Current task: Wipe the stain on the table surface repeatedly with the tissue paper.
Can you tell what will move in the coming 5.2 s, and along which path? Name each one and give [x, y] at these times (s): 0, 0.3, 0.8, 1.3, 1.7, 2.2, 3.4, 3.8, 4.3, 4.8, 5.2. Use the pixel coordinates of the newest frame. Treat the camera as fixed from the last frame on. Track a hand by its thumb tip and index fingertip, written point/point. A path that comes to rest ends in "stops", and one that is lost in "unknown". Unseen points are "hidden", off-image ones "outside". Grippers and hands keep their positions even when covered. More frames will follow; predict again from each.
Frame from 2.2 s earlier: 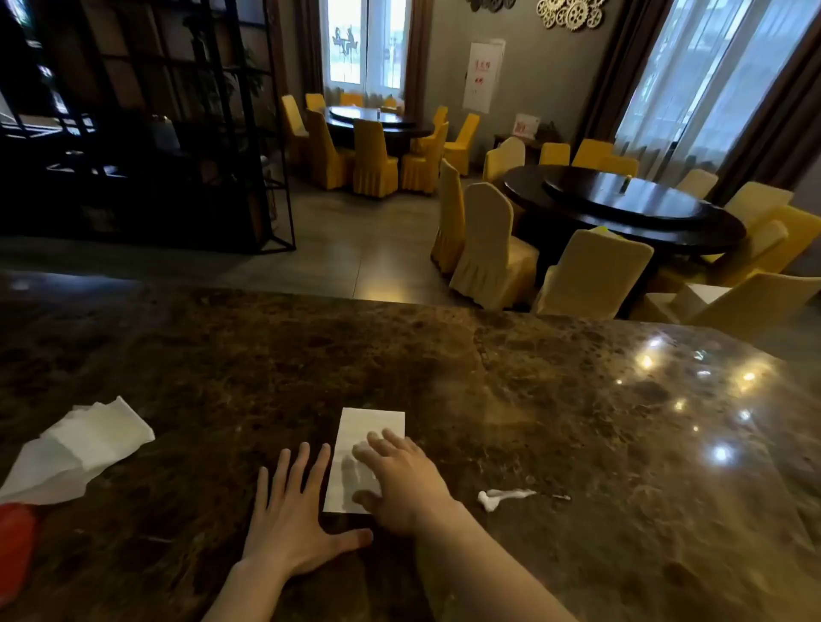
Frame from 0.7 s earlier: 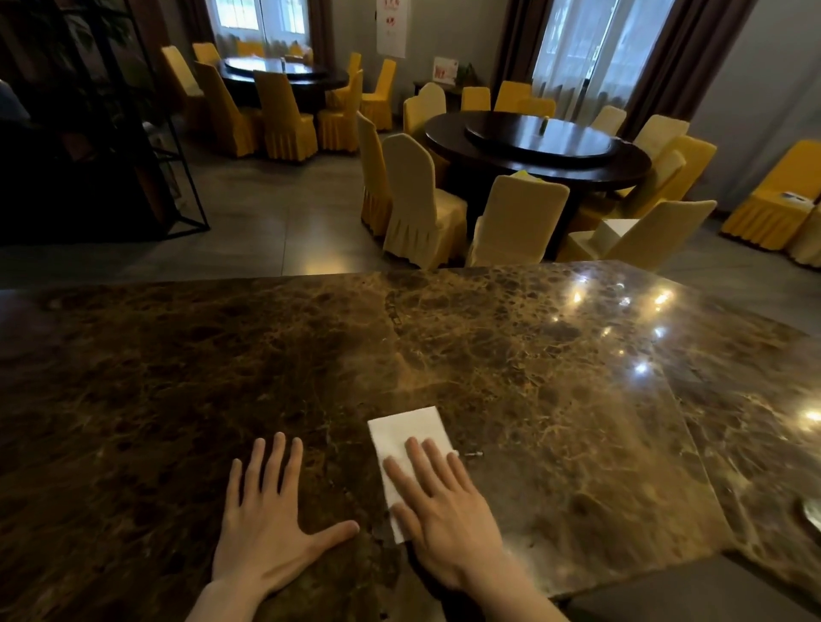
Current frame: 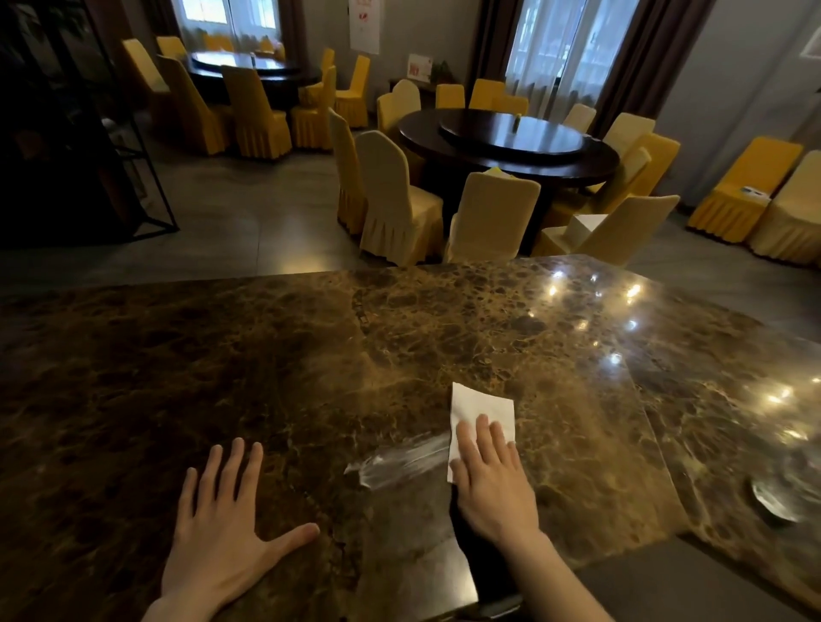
white folded tissue paper: [481, 430] [420, 454] [488, 418] [486, 424] [512, 409] [481, 424] [495, 414] [497, 418] [427, 429] [399, 459] [407, 446]
right hand: [458, 453]/[466, 416] [435, 484]/[417, 469] [492, 461]/[474, 437] [478, 454]/[471, 433] [505, 433]/[496, 408] [471, 451]/[466, 445] [483, 437]/[474, 436] [490, 443]/[479, 434] [421, 466]/[405, 458] [391, 510]/[382, 504] [405, 495]/[397, 491]

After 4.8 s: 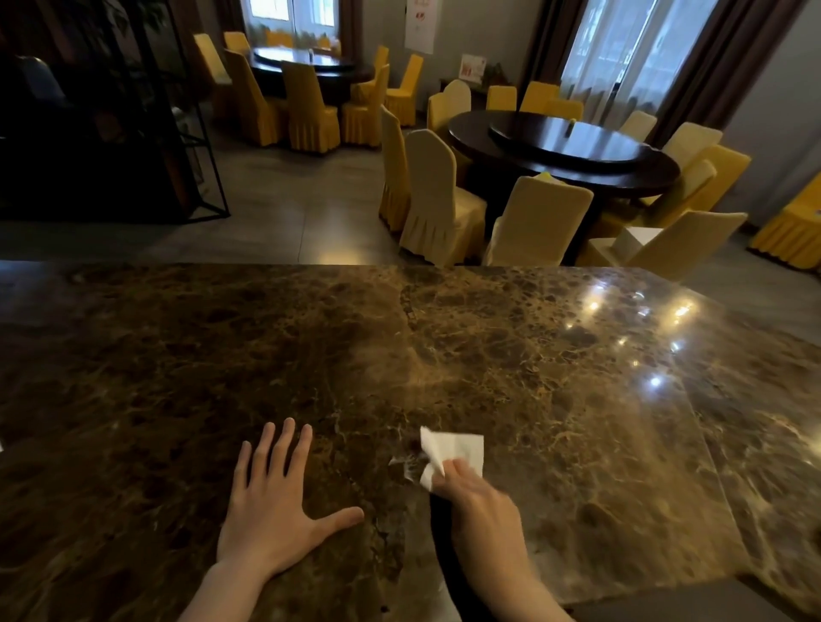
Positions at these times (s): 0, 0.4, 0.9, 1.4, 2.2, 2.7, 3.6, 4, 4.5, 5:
white folded tissue paper: [450, 458] [459, 446] [399, 468] [403, 463] [439, 418] [448, 414] [383, 477] [400, 443] [418, 414] [395, 408]
right hand: [439, 507]/[431, 500] [454, 495]/[447, 489] [398, 514]/[388, 496] [406, 500]/[399, 500] [442, 427]/[434, 429] [449, 426]/[440, 422] [374, 513]/[365, 498] [406, 466]/[396, 458] [421, 427]/[410, 420] [398, 425]/[387, 420]

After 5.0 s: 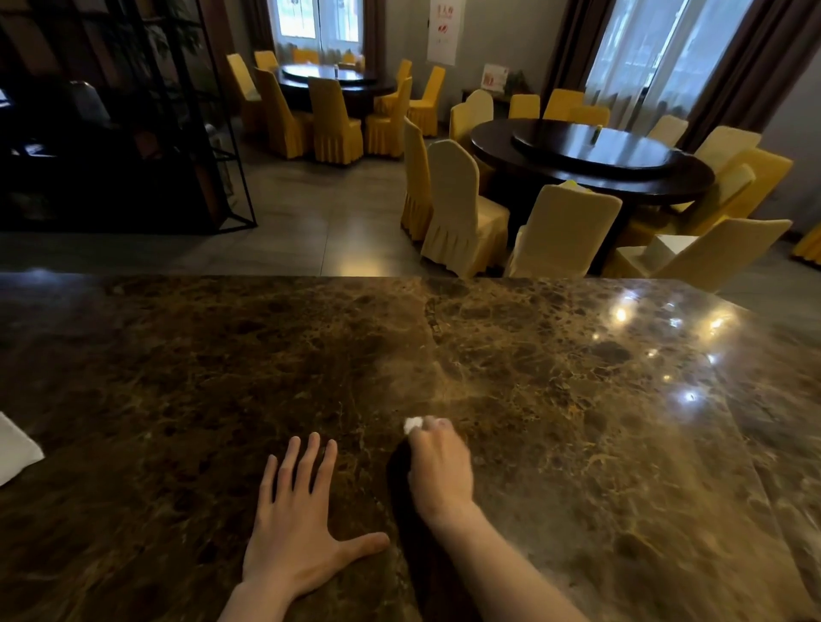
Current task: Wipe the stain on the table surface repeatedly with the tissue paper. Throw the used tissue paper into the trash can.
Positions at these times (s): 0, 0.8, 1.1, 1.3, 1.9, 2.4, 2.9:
white folded tissue paper: [414, 426] [478, 464] [458, 470] [423, 537] outside outside outside
left hand: [387, 533]/[325, 435] [387, 535]/[326, 434] [386, 535]/[328, 435] [385, 535]/[328, 436] [390, 545]/[341, 448] [390, 575]/[339, 477] [390, 573]/[340, 475]
right hand: [417, 443]/[407, 439] [477, 478]/[473, 482] [469, 499]/[452, 485] [432, 560]/[416, 555] outside/[499, 613] outside outside

